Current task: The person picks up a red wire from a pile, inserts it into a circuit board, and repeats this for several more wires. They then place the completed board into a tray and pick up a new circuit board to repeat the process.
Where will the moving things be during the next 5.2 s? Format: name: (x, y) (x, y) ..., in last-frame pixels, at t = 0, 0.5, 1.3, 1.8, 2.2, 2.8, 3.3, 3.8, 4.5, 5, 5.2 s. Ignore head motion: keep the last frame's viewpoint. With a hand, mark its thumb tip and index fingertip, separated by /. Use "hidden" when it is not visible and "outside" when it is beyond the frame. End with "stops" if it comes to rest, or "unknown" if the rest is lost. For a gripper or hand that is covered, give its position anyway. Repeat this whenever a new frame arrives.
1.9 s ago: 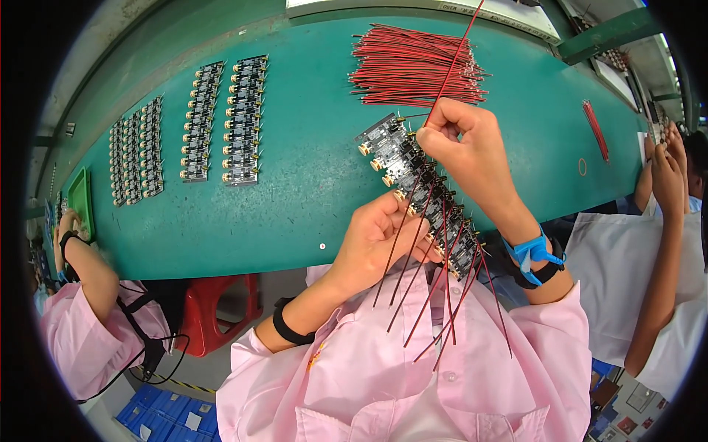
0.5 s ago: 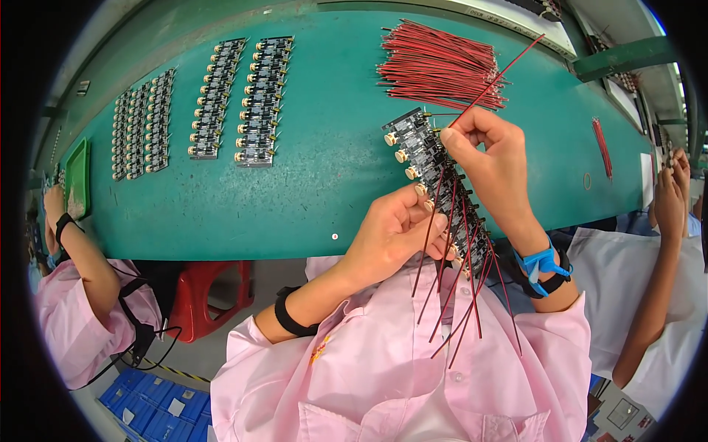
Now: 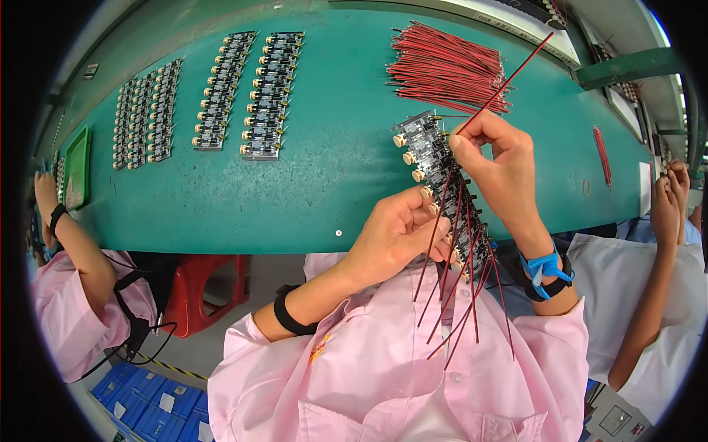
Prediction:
circuit board strip with red wires: (445, 193) (437, 191) (417, 174) (426, 176) (419, 176) (422, 176) (424, 176) (425, 177) (443, 195) stops
red wire: (504, 83) (446, 132) (327, 120) (336, 115) (326, 122) (330, 123) (334, 124) (340, 140) (373, 171) (375, 167) (386, 170)
red wire: hidden hidden hidden (537, 136) (528, 141) (529, 146) (526, 133) (531, 121) (497, 65) (494, 62) (498, 66)
left hand: (447, 218)/(439, 222) (443, 217)/(435, 220) (414, 196)/(418, 187) (417, 195)/(423, 185) (413, 195)/(417, 184) unknown
right hand: (457, 139)/(463, 146) (455, 145)/(456, 142) (497, 55)/(502, 52) (499, 161)/(500, 162) (493, 166)/(493, 161) (493, 166)/(496, 163) (493, 163)/(496, 164) (493, 160)/(499, 166) (450, 120)/(459, 131) stops

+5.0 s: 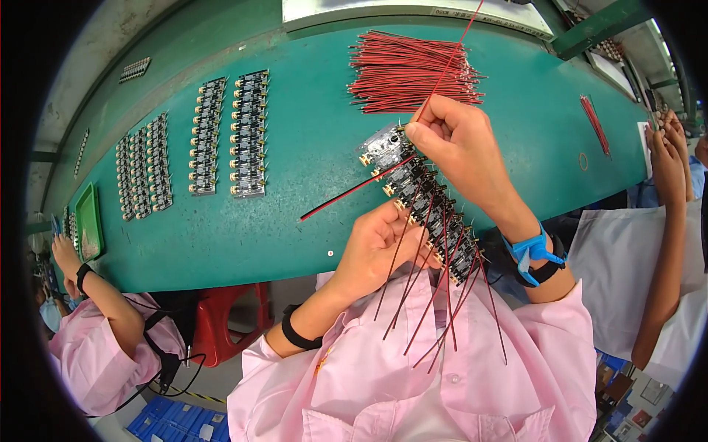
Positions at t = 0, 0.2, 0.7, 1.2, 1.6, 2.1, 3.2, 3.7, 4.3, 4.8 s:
red wire: (355, 188) (366, 189) (357, 189) (358, 189) (357, 183) (376, 183) (355, 185) (358, 185) (357, 179) (341, 184)
red wire: (450, 60) (455, 63) (454, 63) (455, 63) (450, 58) (454, 60) (448, 60) (443, 60) (421, 68) (426, 72)
right hand: (415, 129)/(427, 135) (417, 130)/(428, 136) (414, 129)/(425, 135) (415, 129)/(425, 135) (414, 128)/(426, 132) (417, 129)/(429, 133) (413, 130)/(423, 132) (411, 129)/(424, 133) (408, 132)/(423, 131) (409, 136)/(411, 129)

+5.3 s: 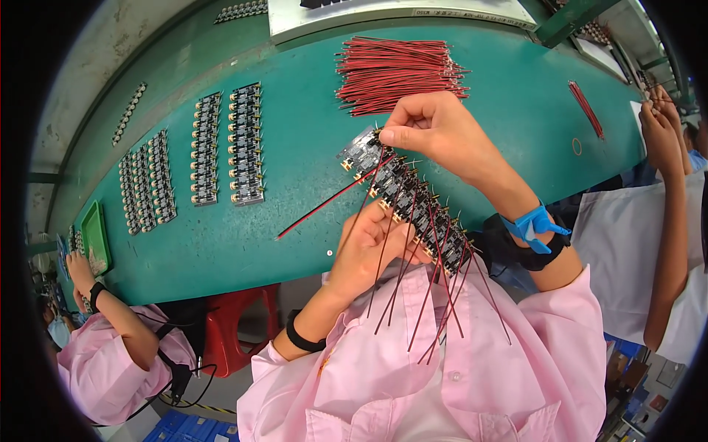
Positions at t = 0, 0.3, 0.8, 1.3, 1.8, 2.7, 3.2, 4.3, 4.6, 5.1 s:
circuit board strip with red wires: (407, 199) (409, 199) (398, 191) (440, 159) (459, 125) outside outside outside stops
red wire: (334, 197) (336, 191) (295, 176) (299, 137) (306, 79) hidden hidden hidden hidden hidden
red wire: (361, 204) (319, 194) (289, 185) (306, 151) (305, 99) hidden hidden hidden hidden hidden
circuit board strip: (128, 113) (128, 113) (128, 113) (128, 113) (128, 113) (179, 59) (190, 67) (117, 213) (119, 204) (129, 219)
left hand: (409, 223)/(415, 215) (408, 223)/(414, 216) (394, 208)/(398, 204) (413, 168)/(413, 171) (423, 129)/(423, 134) (189, 78)/(177, 83) (180, 85)/(177, 64) (119, 210)/(112, 199) (119, 193)/(116, 179) (132, 226)/(127, 214)
right hand: (384, 136)/(393, 140) (380, 137)/(391, 142) (474, 145)/(466, 155) (483, 218)/(470, 223) (496, 185)/(487, 196) (520, 68)/(517, 74) (502, 3)/(501, 7) outside outside outside

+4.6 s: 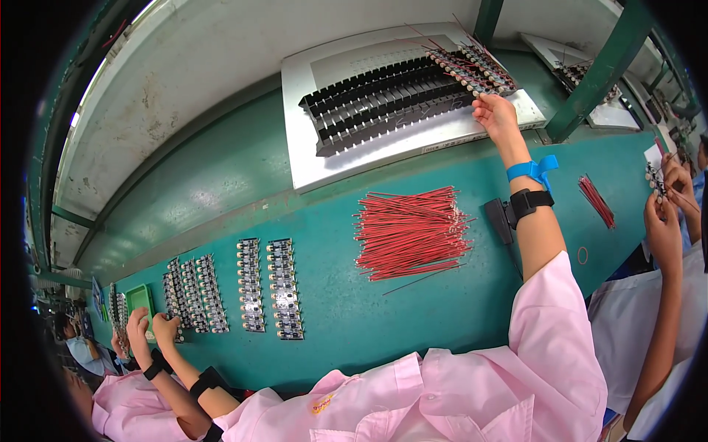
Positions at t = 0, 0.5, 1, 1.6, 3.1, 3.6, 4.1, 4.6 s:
circuit board strip: (284, 288) (284, 288) (284, 288) (284, 288) (274, 283) (282, 287) (345, 333) (328, 348)
circuit board strip: (171, 304) (179, 311) (134, 309) hidden hidden hidden hidden hidden
left hand: (171, 295)/(168, 283) (181, 315)/(176, 305) (173, 316)/(159, 309) (351, 370)/(347, 367) (277, 253)/(270, 226) (273, 233)/(272, 232) (277, 289)/(282, 283) (288, 302)/(288, 300)
right hand: (482, 95)/(481, 96) (491, 96)/(485, 97) (506, 111)/(500, 113) (494, 335)/(495, 339) (400, 378)/(410, 370) (403, 374)/(412, 366) (409, 366)/(401, 362) (591, 135)/(588, 136)

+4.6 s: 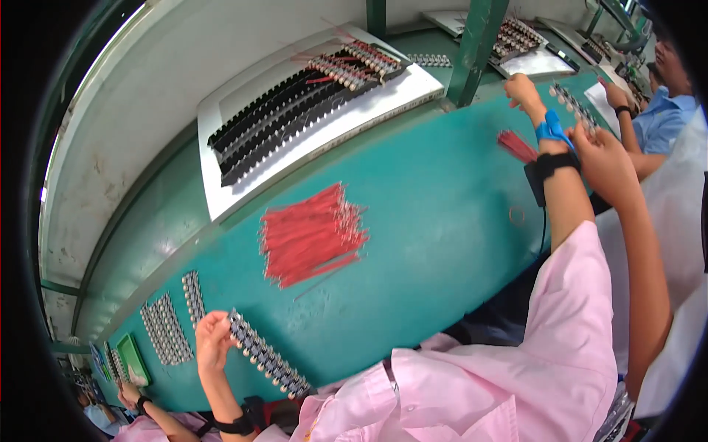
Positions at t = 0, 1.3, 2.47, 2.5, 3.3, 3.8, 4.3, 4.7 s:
circuit board strip: (268, 357) (265, 328) (262, 340) stops
circuit board strip: (429, 60) hidden (218, 366) (197, 368) (145, 352) (148, 361) stops
left hand: (227, 320)/(228, 319) (221, 311)/(226, 310) (219, 397)/(195, 380) (205, 393)/(182, 378) (151, 353)/(145, 358) (232, 350)/(219, 342) (264, 351)/(230, 340) (264, 347)/(249, 348)
right hand: (505, 88)/(504, 90) (495, 55)/(497, 63) (279, 377)/(245, 362) (280, 375)/(247, 361) (329, 355)/(312, 343) (378, 326)/(368, 314) (347, 349)/(341, 338) (332, 368)/(330, 361)

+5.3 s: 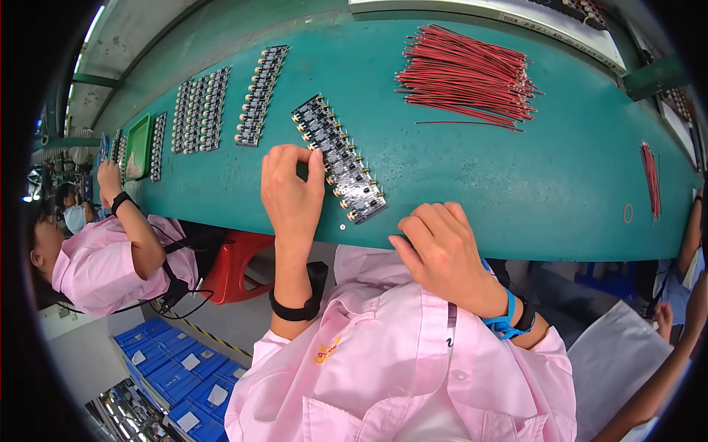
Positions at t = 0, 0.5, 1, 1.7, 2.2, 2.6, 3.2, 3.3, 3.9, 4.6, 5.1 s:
circuit board strip: (338, 158) (335, 155) (337, 155) (364, 198) (359, 187) (357, 130) (373, 134) (373, 135) (380, 142) (396, 144) (421, 158)
red wire: hidden hidden hidden hidden hidden hidden hidden hidden (477, 41) (545, 58) (539, 152)
left hand: (319, 154)/(309, 159) (312, 144)/(307, 155) (318, 153)/(309, 151) (342, 191)/(335, 190) (316, 190)/(328, 175) (326, 141)/(338, 141) (345, 145)/(350, 141) (347, 151)/(352, 144) (362, 157)/(367, 152) (384, 153)/(393, 154) (409, 171)/(415, 173)
right hand: (403, 241)/(412, 236) (403, 242)/(408, 240) (399, 253)/(404, 252) (400, 260)/(384, 265) (401, 263)/(389, 273) (418, 221)/(419, 229) (545, 112)/(551, 101) (544, 103)/(544, 92) (516, 68)/(519, 67) (547, 93)/(547, 96) (494, 181)/(488, 182)

